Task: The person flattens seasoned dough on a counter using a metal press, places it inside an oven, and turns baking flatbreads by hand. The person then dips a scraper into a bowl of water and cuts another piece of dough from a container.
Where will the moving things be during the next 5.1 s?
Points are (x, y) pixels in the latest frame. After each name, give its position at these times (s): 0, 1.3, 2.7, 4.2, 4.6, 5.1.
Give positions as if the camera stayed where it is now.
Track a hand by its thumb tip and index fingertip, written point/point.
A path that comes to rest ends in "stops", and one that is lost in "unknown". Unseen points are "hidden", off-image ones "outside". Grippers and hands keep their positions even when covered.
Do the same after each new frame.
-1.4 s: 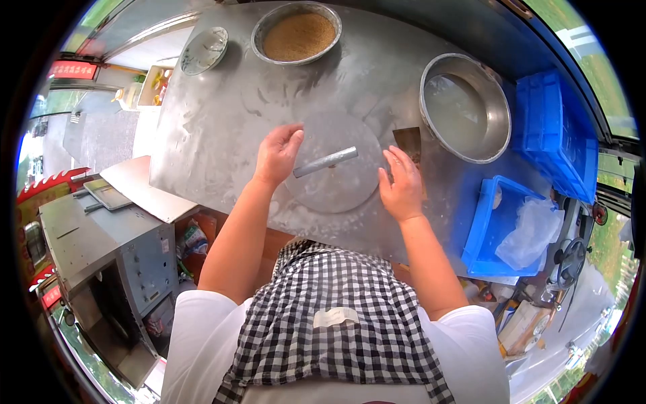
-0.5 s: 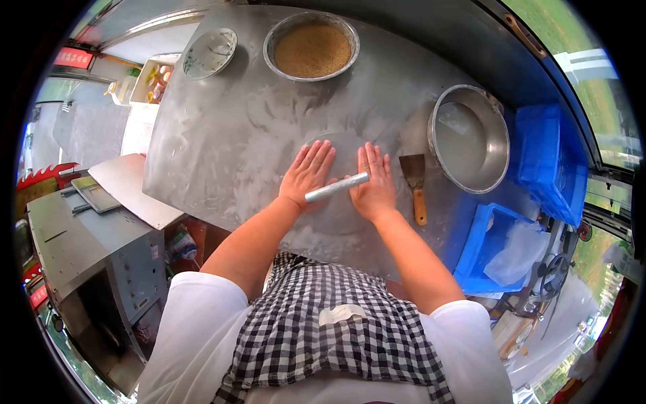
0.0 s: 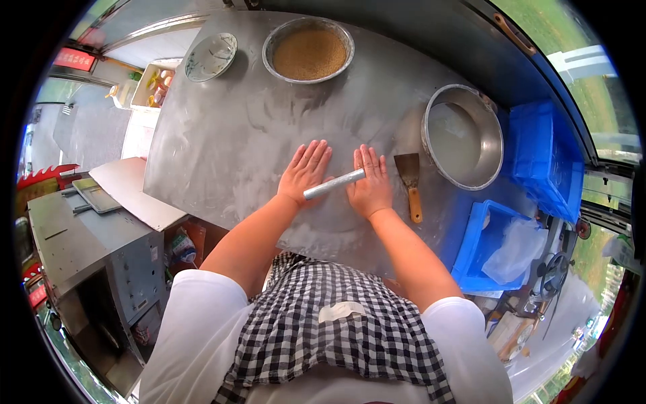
round metal press with handle: (334, 186) (333, 187) (335, 186) (219, 167) stops
pale seasoned dough round: hidden hidden (340, 229) (334, 188) (332, 188) (323, 192)
left hand: (330, 176)/(327, 147) (327, 178)/(324, 151) (307, 165)/(309, 154) (212, 165)/(204, 161) (200, 165)/(185, 150) (285, 198)/(283, 184)
right hand: (350, 179)/(359, 150) (341, 174)/(351, 149) (346, 174)/(349, 149) (367, 186)/(381, 180) (368, 184)/(374, 186) (356, 178)/(356, 180)

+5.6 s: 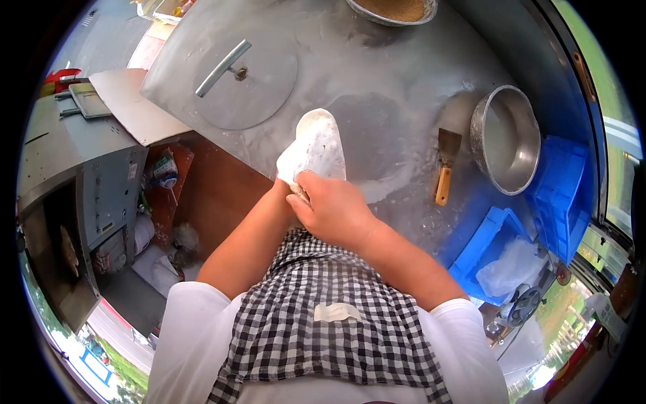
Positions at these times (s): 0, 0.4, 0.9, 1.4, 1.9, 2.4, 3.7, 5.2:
pale seasoned dough round: (315, 151) (267, 186) (117, 239) (81, 274) (76, 286) (76, 292) (73, 283) (73, 279)
flatbread with a brown spot: hidden hidden (64, 241) (64, 241) (64, 241) (57, 199) (58, 176) (58, 176)
golden baked flatbread: hidden hidden (67, 265) (67, 265) (67, 265) (67, 265) (54, 266) (50, 304)
left hand: (312, 142)/(325, 133) (292, 182)/(298, 159) (111, 233)/(111, 227) (73, 277)/(72, 275) (64, 281)/(59, 279) (66, 288)/(64, 285) (62, 279)/(62, 277) (68, 279)/(69, 278)
right hand: (294, 200)/(304, 190) (252, 249)/(254, 232) (147, 288)/(143, 275) (99, 252)/(99, 246) (64, 255)/(60, 249) (59, 223)/(56, 209) (49, 260)/(48, 259) unknown

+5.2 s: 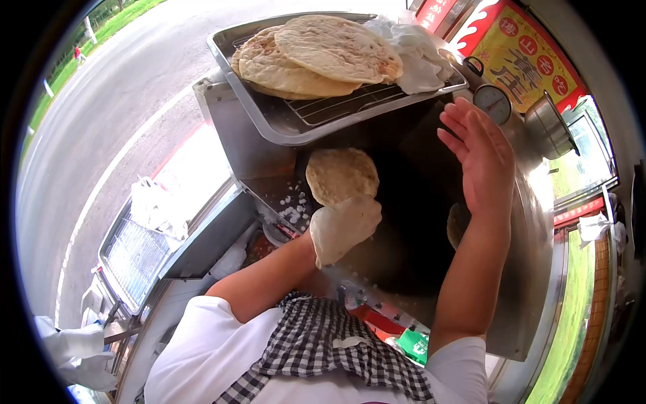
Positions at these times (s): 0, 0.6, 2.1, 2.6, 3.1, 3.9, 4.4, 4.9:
pale seasoned dough round: (343, 228) (435, 227) (458, 249) (444, 241) (454, 236) (462, 229) (456, 230) (470, 216)
left hand: (356, 223)/(354, 222) (449, 223)/(447, 221) (439, 275)/(455, 252) (451, 240)/(458, 215) (420, 244)/(432, 214) (432, 279)/(449, 256) (432, 227)/(438, 198) (437, 252)/(451, 228)
right hand: (473, 109)/(457, 101) (498, 314)/(492, 308) (449, 308)/(446, 304) (442, 300)/(437, 297) (436, 295)/(431, 292) stops

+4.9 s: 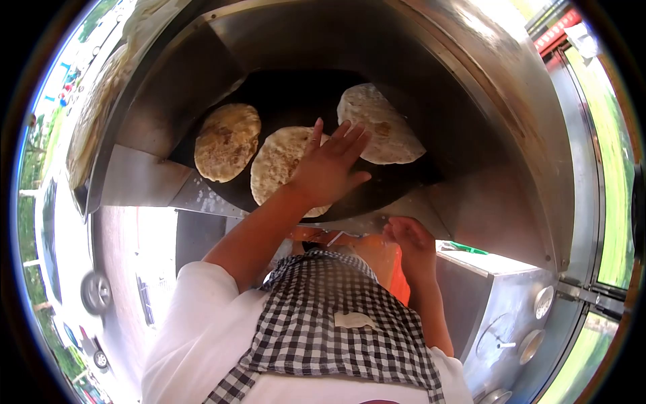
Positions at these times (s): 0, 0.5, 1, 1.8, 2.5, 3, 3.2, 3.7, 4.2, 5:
dark browned flatbread: (227, 141) (225, 145) (226, 164) (223, 157) (247, 165) (253, 168) (260, 166) (276, 169) (307, 177) (336, 194)
left hand: (364, 175)/(365, 135) (238, 175)/(234, 160) (227, 211)/(224, 195) (204, 185)/(202, 180) (180, 162)/(183, 149) (272, 170)/(260, 149) (270, 180)/(281, 157) (277, 175)/(284, 148) (290, 178)/(286, 150) (313, 187)/(303, 161)
right hand: (395, 224)/(391, 219) (383, 217)/(378, 213) (353, 213)/(349, 210) (348, 225)/(345, 221) (358, 224)/(354, 220) (345, 212)/(342, 209) (356, 214)/(353, 211) (364, 219)/(360, 216) (386, 230)/(382, 225) (409, 233)/(404, 229)

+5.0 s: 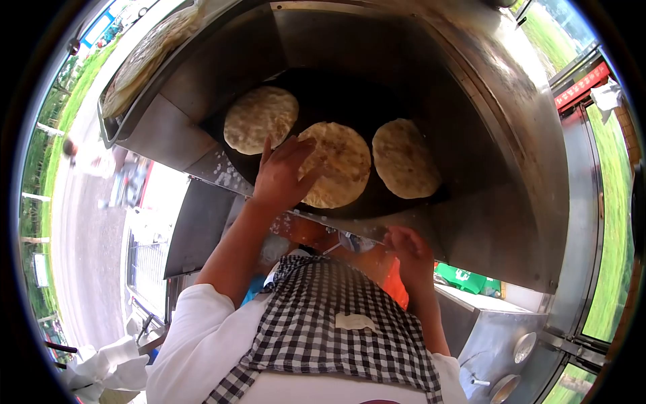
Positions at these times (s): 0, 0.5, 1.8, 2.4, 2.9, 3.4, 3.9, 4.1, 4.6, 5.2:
pale puffy flatbread: (260, 120) (260, 120) (260, 120) (260, 120) (260, 120) (260, 120) (260, 120) (260, 120) (260, 120) (317, 163)
left hand: (314, 171)/(311, 146) (248, 175)/(243, 156) (248, 211)/(246, 191) (289, 239)/(290, 217) (269, 239)/(265, 217) (242, 218)/(237, 196) (230, 200)/(227, 179) (224, 199)/(220, 178) (198, 201)/(194, 186) (192, 216)/(186, 200)
right hand: (394, 233)/(391, 230) (369, 237)/(366, 233) (396, 280)/(396, 272) (418, 286)/(415, 280) (398, 273)/(396, 268) (375, 262)/(374, 255) (349, 240)/(351, 233) (332, 217)/(336, 207) (298, 146)/(313, 132) (318, 139)/(328, 117)

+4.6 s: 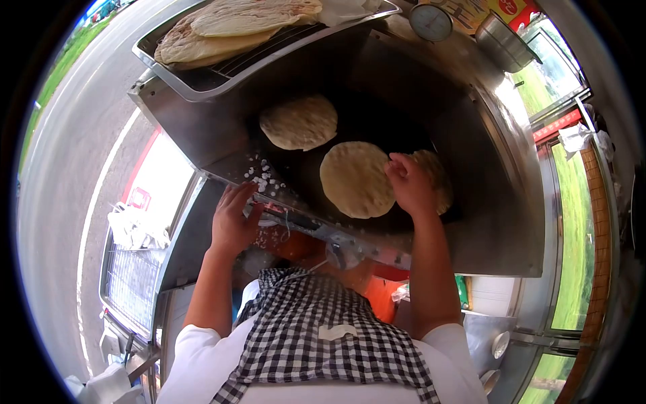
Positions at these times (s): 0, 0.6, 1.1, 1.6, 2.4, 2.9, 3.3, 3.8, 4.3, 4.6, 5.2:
pale puffy flatbread: (358, 180) (368, 182) (376, 184) (404, 156) (425, 197) (417, 192) (425, 191) (434, 186) stops
left hand: (257, 205)/(254, 186) (241, 221)/(235, 202) (250, 223)/(246, 202) (277, 218)/(275, 196) (393, 209)/(399, 188) (419, 208)/(415, 187) (436, 223)/(436, 206) (419, 225)/(424, 205) (342, 218)/(344, 196) (307, 215)/(304, 195) (289, 216)/(281, 194)
right hand: (385, 167)/(392, 157) (369, 161)/(376, 143) (381, 165)/(383, 157) (427, 148)/(430, 145) (429, 260)/(427, 256) (425, 292)/(427, 288) (424, 285)/(426, 281) (421, 283)/(422, 278) (416, 270)/(417, 267) (414, 261)/(413, 256) (417, 247)/(416, 240)

